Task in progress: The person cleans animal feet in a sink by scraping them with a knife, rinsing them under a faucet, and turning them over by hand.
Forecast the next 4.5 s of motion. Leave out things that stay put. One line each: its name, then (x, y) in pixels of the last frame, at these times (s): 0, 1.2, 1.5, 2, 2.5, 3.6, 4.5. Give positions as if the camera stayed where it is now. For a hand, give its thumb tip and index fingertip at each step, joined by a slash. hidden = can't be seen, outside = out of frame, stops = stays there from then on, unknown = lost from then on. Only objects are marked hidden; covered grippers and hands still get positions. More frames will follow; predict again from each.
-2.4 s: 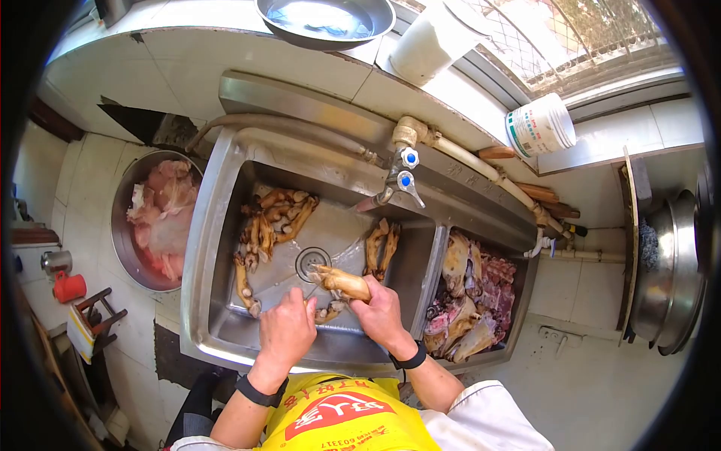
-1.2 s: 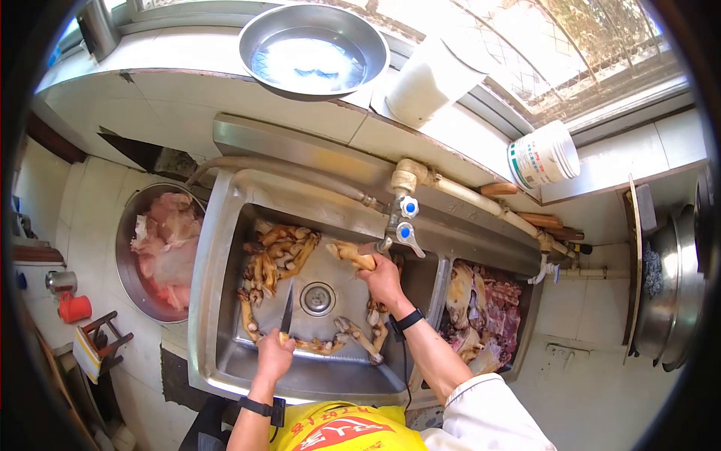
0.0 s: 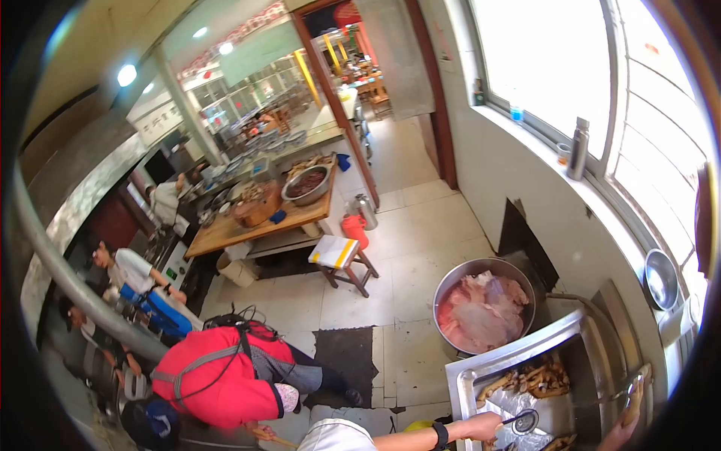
wooden-handled knife: (510, 419) (528, 422) (542, 428) (588, 404) (562, 411) (534, 380) (546, 377)
tan animal foot: (633, 404) (624, 421) (623, 429) (637, 390) (628, 390) (532, 417) (542, 421)
left hand: (491, 432)/(492, 429) (506, 427)/(510, 421) (527, 427)/(533, 423) (576, 404)/(581, 399) (558, 416)/(549, 419) (533, 408)/(533, 410) (540, 408)/(540, 411)
right hand: (621, 415)/(632, 396) (614, 431)/(620, 429) (614, 434)/(622, 431) (631, 398)/(639, 393) (623, 402)/(633, 393) (531, 430)/(536, 426) (540, 439)/(551, 426)

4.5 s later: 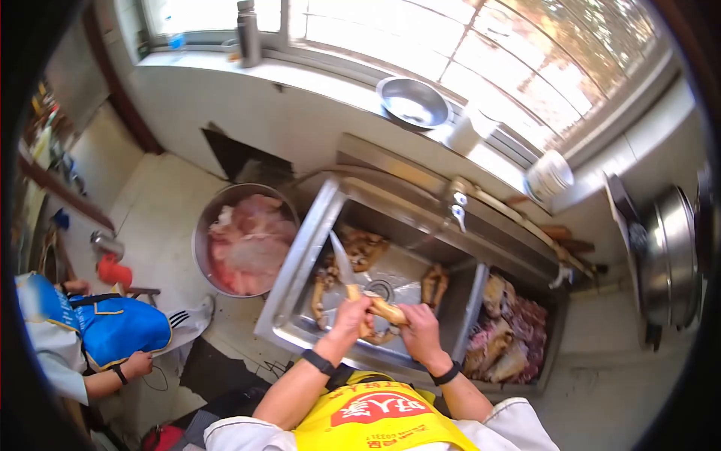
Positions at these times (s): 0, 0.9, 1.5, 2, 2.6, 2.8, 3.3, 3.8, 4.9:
wooden-handled knife: (345, 271) (380, 266) (415, 275) (442, 291) (453, 293) (454, 299) (441, 290) (429, 284) (432, 282)
tan animal foot: (385, 309) (421, 309) (444, 300) (449, 312) (452, 313) (450, 311) (448, 302) (445, 295) (457, 301)
left hand: (370, 298)/(373, 301) (400, 297)/(398, 294) (422, 310)/(414, 310) (429, 320)/(422, 321) (438, 325)/(429, 321) (438, 326)/(428, 323) (420, 314)/(408, 306) (402, 300)/(396, 290) (421, 310)/(412, 309)
right hand: (403, 323)/(399, 307) (417, 314)/(419, 303) (436, 312)/(436, 298) (445, 321)/(440, 313) (441, 318)/(441, 312) (438, 321)/(440, 307) (442, 310)/(443, 302) (441, 301)/(447, 293) (451, 311)/(446, 305)

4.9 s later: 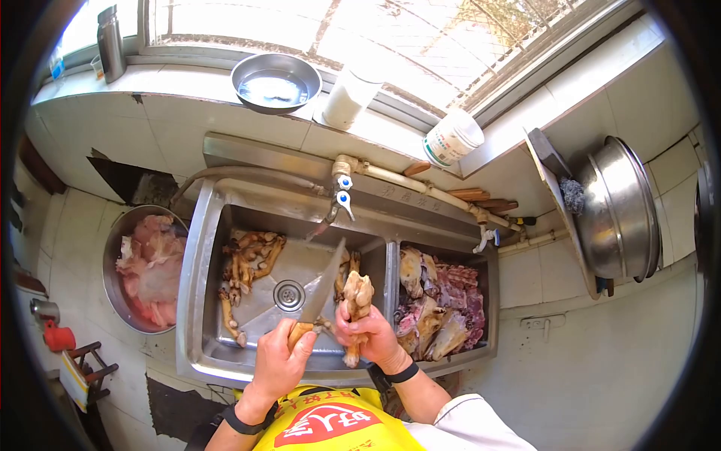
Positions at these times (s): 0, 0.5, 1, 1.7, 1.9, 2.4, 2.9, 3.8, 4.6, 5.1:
wooden-handled knife: (319, 297) (286, 277) (278, 281) (260, 292) (247, 294) (268, 284) (298, 282) (294, 284) (309, 299) (284, 286)
tan animal foot: (356, 310) (341, 314) (331, 316) (322, 316) (337, 304) (352, 315) (347, 318) (343, 317) (340, 314) (325, 311)
left hand: (313, 333)/(304, 332) (313, 326)/(304, 315) (303, 316)/(302, 312) (285, 314)/(284, 311) (273, 309)/(272, 307) (293, 314)/(287, 307) (325, 317)/(318, 303) (313, 315)/(311, 313) (306, 316)/(303, 308) (290, 308)/(283, 299)
right hand: (351, 325)/(346, 317) (344, 319)/(345, 304) (345, 317)/(340, 305) (339, 320)/(333, 310) (347, 316)/(345, 305) (361, 315)/(359, 299) (359, 316)/(353, 301) (358, 317)/(351, 305) (354, 317)/(348, 305) (341, 320)/(335, 306)

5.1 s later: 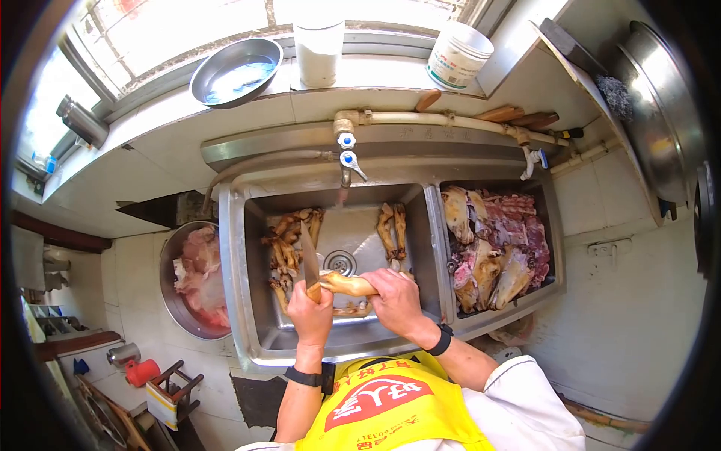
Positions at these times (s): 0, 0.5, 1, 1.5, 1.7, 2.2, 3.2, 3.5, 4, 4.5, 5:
wooden-handled knife: (311, 268) (314, 269) (315, 281) (318, 285) (319, 288) (320, 290) (325, 296) (325, 294) (310, 285) (333, 256) (324, 262)
tan animal foot: (355, 286) (354, 286) (380, 255) (369, 257) (367, 266) (397, 271) (395, 274) (384, 245) (392, 253) (366, 275) (364, 267)
left hand: (323, 289)/(313, 282) (318, 285)/(304, 280) (318, 306)/(313, 299) (322, 315)/(318, 307) (323, 316)/(318, 314) (324, 316)/(322, 315) (327, 320)/(324, 319) (325, 319)/(323, 317) (323, 305)/(321, 315) (341, 285)/(336, 292) (331, 275)/(328, 278)
right hand: (374, 292)/(365, 279) (366, 299)/(363, 287) (386, 280)/(384, 271) (387, 275)/(378, 263) (390, 274)/(380, 259) (399, 273)/(399, 261) (384, 275)/(385, 262) (378, 273)/(378, 250) (391, 266)/(378, 254) (367, 277)/(352, 278) (361, 270)/(353, 273)

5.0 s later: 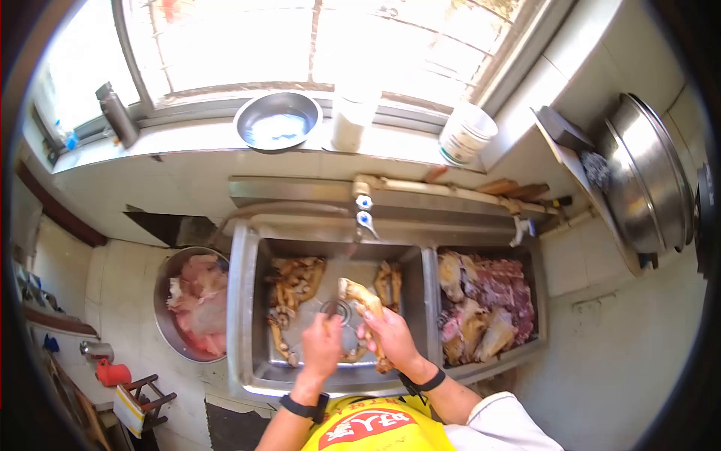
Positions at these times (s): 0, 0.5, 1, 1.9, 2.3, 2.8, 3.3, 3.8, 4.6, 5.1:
wooden-handled knife: (333, 304) (298, 315) (279, 350) (295, 349) (291, 350) (284, 359) (284, 356) (295, 351) (272, 345) (290, 338)
tan animal foot: (370, 312) (352, 289) (334, 259) (341, 262) (348, 269) (349, 274) (355, 284) (359, 282) (317, 338) (316, 348)
left hand: (339, 316)/(335, 319) (304, 334)/(304, 344) (288, 362)/(288, 368) (302, 369)/(299, 370) (299, 366)/(296, 367) (292, 374)/(291, 375) (293, 372)/(290, 373) (301, 366)/(295, 364) (294, 352)/(296, 352) (299, 347)/(310, 339)
right hand: (367, 314)/(359, 316) (355, 293)/(355, 296) (340, 255)/(340, 259) (338, 254)/(335, 255) (348, 249)/(342, 254) (345, 250)/(342, 254) (354, 259)/(352, 260) (360, 248)/(358, 256) (334, 298)/(314, 299) (312, 375)/(301, 323)

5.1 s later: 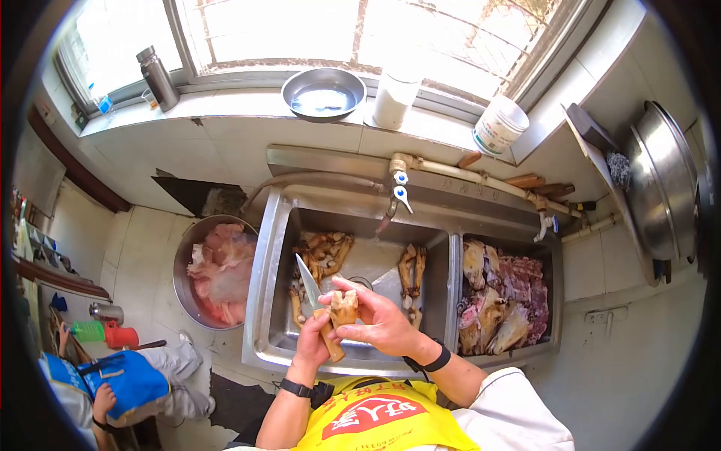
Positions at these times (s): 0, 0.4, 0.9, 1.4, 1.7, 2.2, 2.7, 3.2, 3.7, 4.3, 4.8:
wooden-handled knife: (317, 301) (307, 292) (269, 288) (285, 287) (341, 291) (378, 294) (375, 290) (370, 294) (365, 293) (367, 286) (370, 292)
tan animal foot: (344, 310) (341, 312) (352, 291) (371, 278) (400, 270) (393, 299) (390, 305) (386, 308) (385, 307) (387, 305) (387, 312)
left hand: (324, 311)/(336, 304) (321, 304)/(324, 292) (304, 302)/(289, 286) (327, 303)/(313, 287) (360, 313)/(359, 304) (368, 302)/(366, 299) (367, 304)/(360, 310) (358, 307)/(351, 320) (358, 303)/(352, 303) (359, 299)/(357, 304) (362, 307)/(359, 322)
right hand: (340, 331)/(335, 280) (350, 331)/(342, 284) (368, 309)/(368, 269) (387, 288)/(383, 264) (413, 265)/(397, 257) (404, 288)/(381, 286) (397, 292)/(376, 293) (389, 295)/(374, 306) (390, 292)/(376, 307) (392, 291)/(370, 304) (389, 299)/(373, 315)

